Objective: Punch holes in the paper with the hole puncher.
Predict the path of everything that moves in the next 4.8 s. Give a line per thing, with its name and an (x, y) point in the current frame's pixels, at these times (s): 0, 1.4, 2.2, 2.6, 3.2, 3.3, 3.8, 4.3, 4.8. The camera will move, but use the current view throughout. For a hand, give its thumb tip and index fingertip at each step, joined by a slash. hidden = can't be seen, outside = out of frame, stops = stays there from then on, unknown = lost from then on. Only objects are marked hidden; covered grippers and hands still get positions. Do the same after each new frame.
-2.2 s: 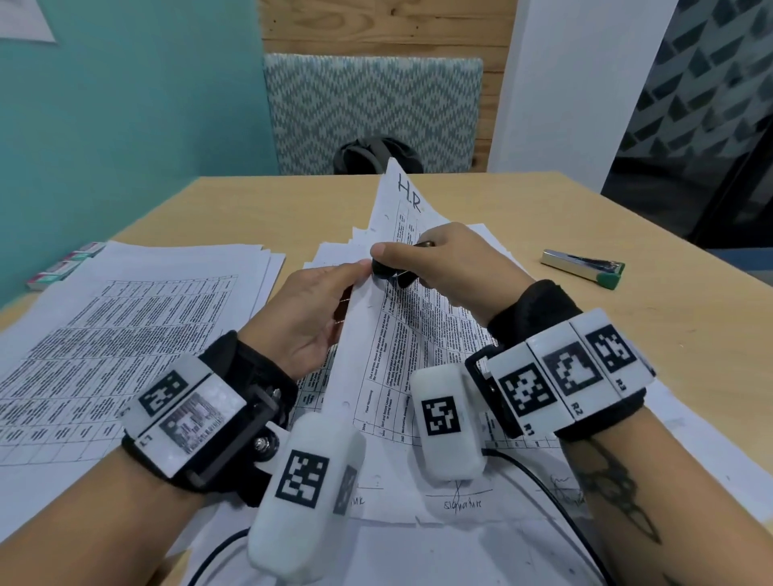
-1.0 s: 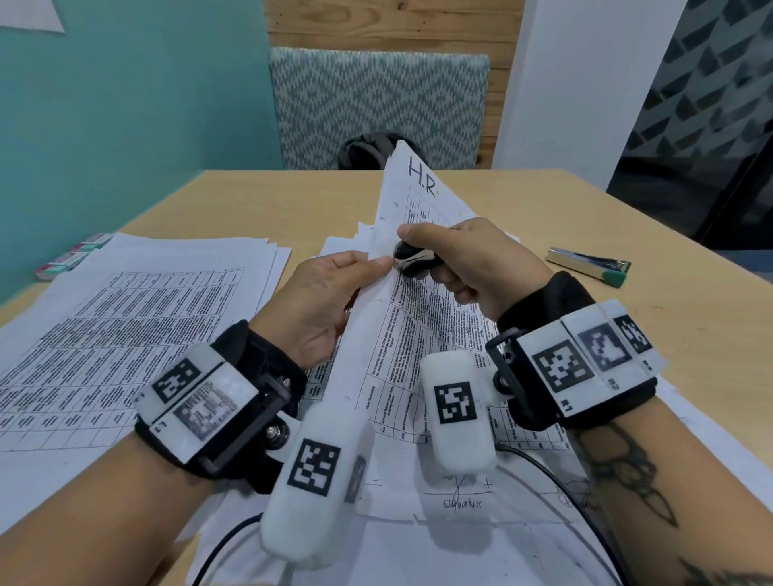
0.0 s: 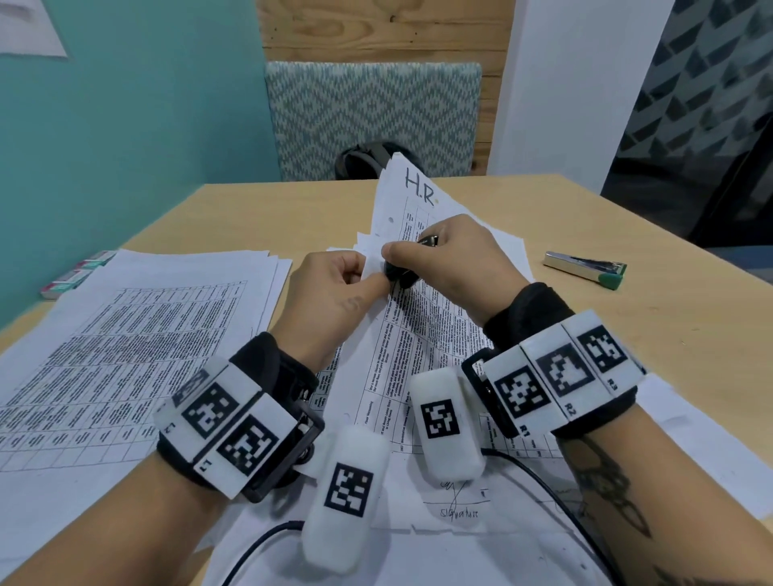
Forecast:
small black hole puncher: (403, 271) (673, 248) (376, 438) (408, 430) (422, 444) (422, 442) (424, 430) (425, 428) (425, 415)
printed sheets marked H.R.: (420, 338) (419, 318) (105, 397) (54, 456) stops
left hand: (403, 271)/(378, 285) (348, 244)/(351, 254) (21, 368)/(6, 371) (88, 316)/(61, 268) (252, 430)/(234, 403) (254, 393)/(251, 384) (294, 357)/(290, 355) (276, 347)/(286, 335) (290, 357)/(275, 361)
right hand: (387, 250)/(435, 265) (649, 223)/(672, 274) (353, 440)/(371, 436) (385, 425)/(407, 425) (403, 462)/(435, 428) (401, 459)/(435, 428) (405, 433)/(432, 419) (407, 443)/(437, 411) (411, 415)/(434, 409)

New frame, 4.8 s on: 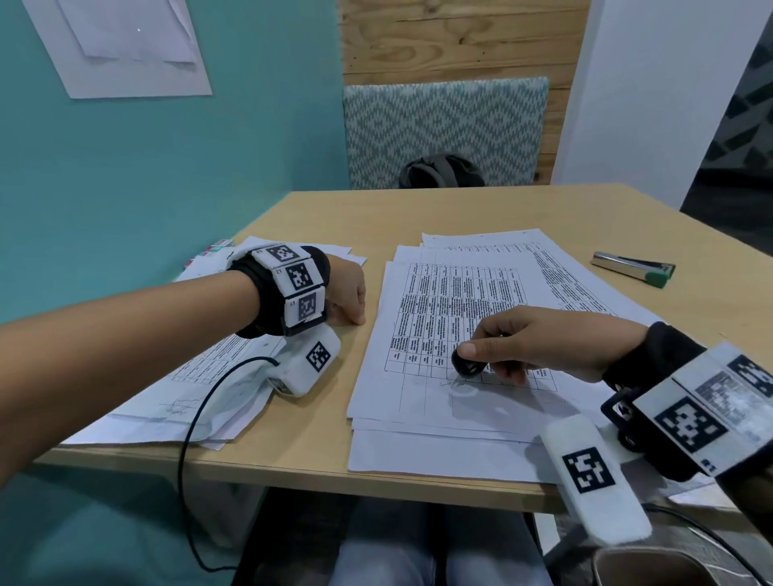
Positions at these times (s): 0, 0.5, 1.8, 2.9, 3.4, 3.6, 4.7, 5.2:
small black hole puncher: (469, 361) (469, 378) (471, 350) (450, 262) (449, 267) (447, 269) stops
printed sheets with table: (457, 320) (457, 320) (462, 317) (435, 274) (433, 292) (431, 293) (424, 295) (424, 300)
left hand: (362, 321)/(351, 323) (584, 233)/(580, 238) (405, 299)/(383, 279) (425, 267)/(428, 261) (426, 264)/(436, 263) (425, 265)/(432, 262) (431, 275)/(433, 267) (431, 284)/(426, 275)
right hand: (458, 351)/(477, 364) (456, 357)/(480, 373) (453, 334)/(480, 351) (436, 232)/(433, 264) (433, 237)/(429, 268) (432, 239)/(430, 270) (427, 252)/(448, 270) (431, 253)/(449, 277)

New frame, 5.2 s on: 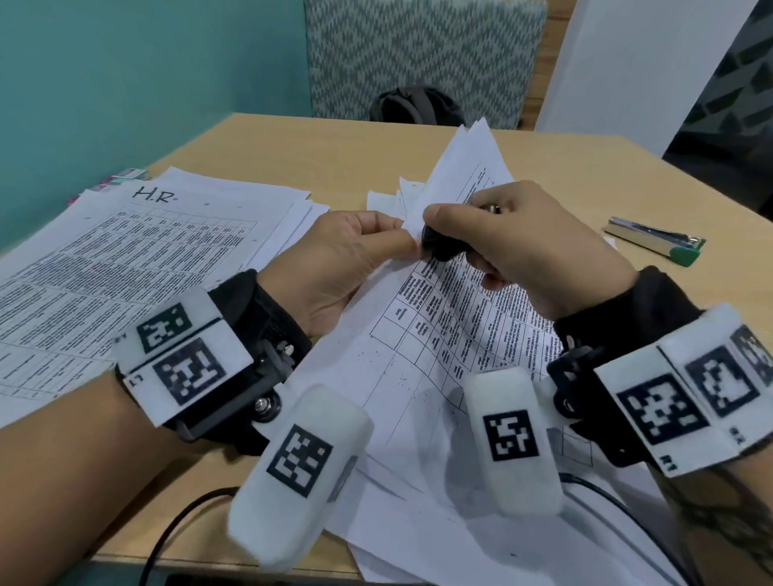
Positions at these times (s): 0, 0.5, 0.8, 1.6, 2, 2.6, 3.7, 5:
small black hole puncher: (444, 242) (607, 198) (761, 248) (480, 215) (461, 233) (456, 242) (449, 247) (451, 250)
printed sheets with table: (453, 320) (492, 330) (489, 323) (467, 318) (462, 322) (462, 327) (459, 335) (456, 335)
left hand: (423, 254)/(419, 242) (411, 275)/(398, 267) (407, 275)/(401, 270) (412, 267)/(420, 267) (426, 261)/(437, 262) (429, 263)/(447, 268) (426, 262)/(430, 276) (457, 265)/(426, 287)
right hand: (428, 210)/(447, 244) (579, 162)/(576, 207) (726, 224)/(757, 264) (454, 176)/(459, 231) (436, 192)/(438, 238) (437, 207)/(455, 249) (437, 215)/(447, 254) (436, 222)/(443, 253)

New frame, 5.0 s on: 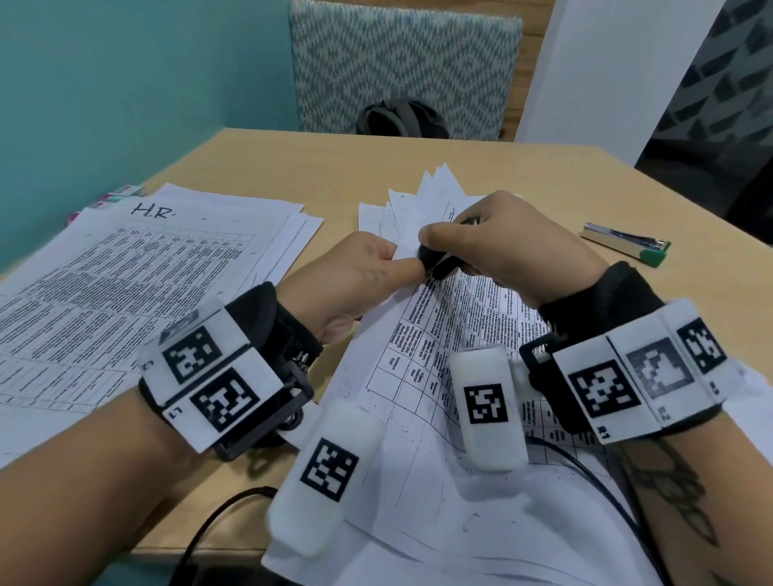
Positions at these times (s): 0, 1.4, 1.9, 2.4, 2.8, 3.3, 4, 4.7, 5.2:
small black hole puncher: (440, 259) (649, 243) (490, 283) (554, 199) (556, 145) (456, 265) (474, 251) (465, 200) (454, 222)
printed sheets with table: (447, 336) (258, 253) (170, 274) stops
printed sheets with table and corner holes: hidden (571, 316) (571, 316) (571, 316) (571, 316) (478, 305) (481, 290) (492, 251) (485, 277)
printed sheets with table: hidden (413, 326) (413, 326) (418, 330) (355, 358) (388, 316) stops
left hand: (446, 272)/(417, 293) (185, 214)/(174, 242) (131, 224)/(101, 174) (421, 414)/(435, 345) (384, 316)/(359, 313) (398, 294)/(360, 280) (416, 261)/(410, 242) (422, 212)/(426, 204) (423, 216)/(431, 210)
right hand: (425, 234)/(433, 261) (627, 196)/(617, 248) (470, 255)/(489, 300) (559, 153)/(516, 184) (564, 74)/(531, 122) (428, 231)/(433, 260) (451, 211)/(458, 250) (436, 160)/(436, 198) (420, 195)/(454, 211)

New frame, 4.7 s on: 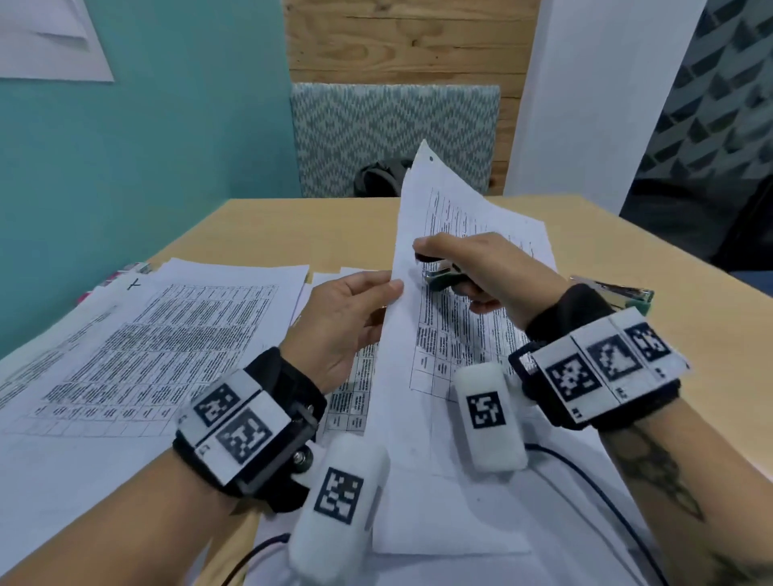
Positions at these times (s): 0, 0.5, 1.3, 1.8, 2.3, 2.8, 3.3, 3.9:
small black hole puncher: (442, 271) (433, 293) (431, 301) (439, 299) (443, 287) (454, 297) (470, 283) (524, 271)
printed sheets with table and corner holes: (459, 332) (453, 359) (444, 366) (443, 368) (452, 366) (443, 369) (458, 366) (472, 374)
left hand: (404, 284)/(407, 276) (404, 288)/(410, 282) (399, 293)/(405, 288) (403, 295)/(409, 293) (413, 309)/(418, 303) (423, 305)/(422, 296) (418, 318)/(412, 314) (402, 343)/(412, 334)
right hand: (411, 239)/(416, 268) (398, 272)/(432, 282) (391, 287)/(421, 289) (402, 292)/(426, 296) (400, 320)/(421, 307) (413, 287)/(434, 305) (430, 266)/(449, 289) (488, 260)/(502, 280)

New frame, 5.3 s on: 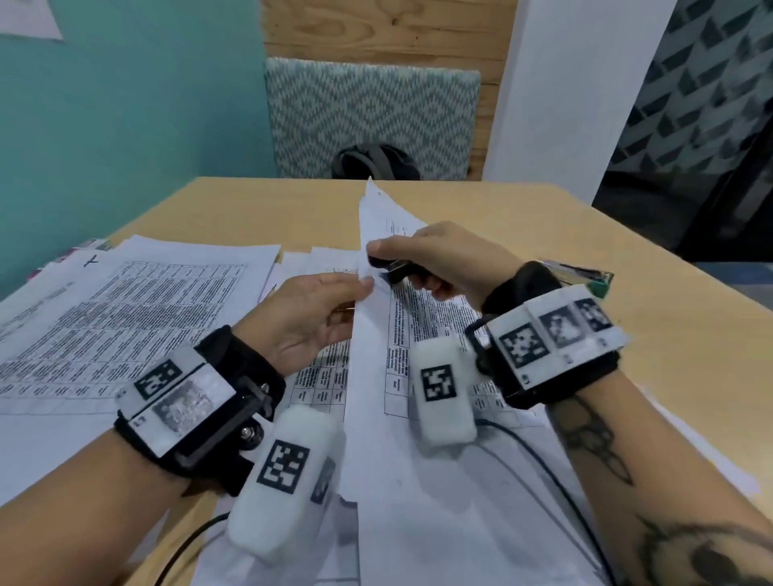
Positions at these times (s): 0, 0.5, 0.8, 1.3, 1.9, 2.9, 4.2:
small black hole puncher: (395, 266) (392, 277) (392, 279) (394, 282) (401, 271) (458, 245) (575, 302)
printed sheets with table and corner holes: (411, 329) (407, 337) (408, 341) (408, 342) (402, 336) (418, 340) (27, 375)
left hand: (373, 285)/(376, 285) (370, 280)/(381, 285) (369, 278)/(383, 283) (372, 282)/(384, 286) (382, 282)/(384, 284) (370, 293)/(362, 301) (85, 268)/(74, 242)
right hand: (365, 248)/(395, 277) (361, 257)/(407, 273) (361, 262)/(405, 274) (364, 270)/(396, 280) (372, 251)/(386, 272) (433, 228)/(447, 253) (566, 295)/(596, 316)

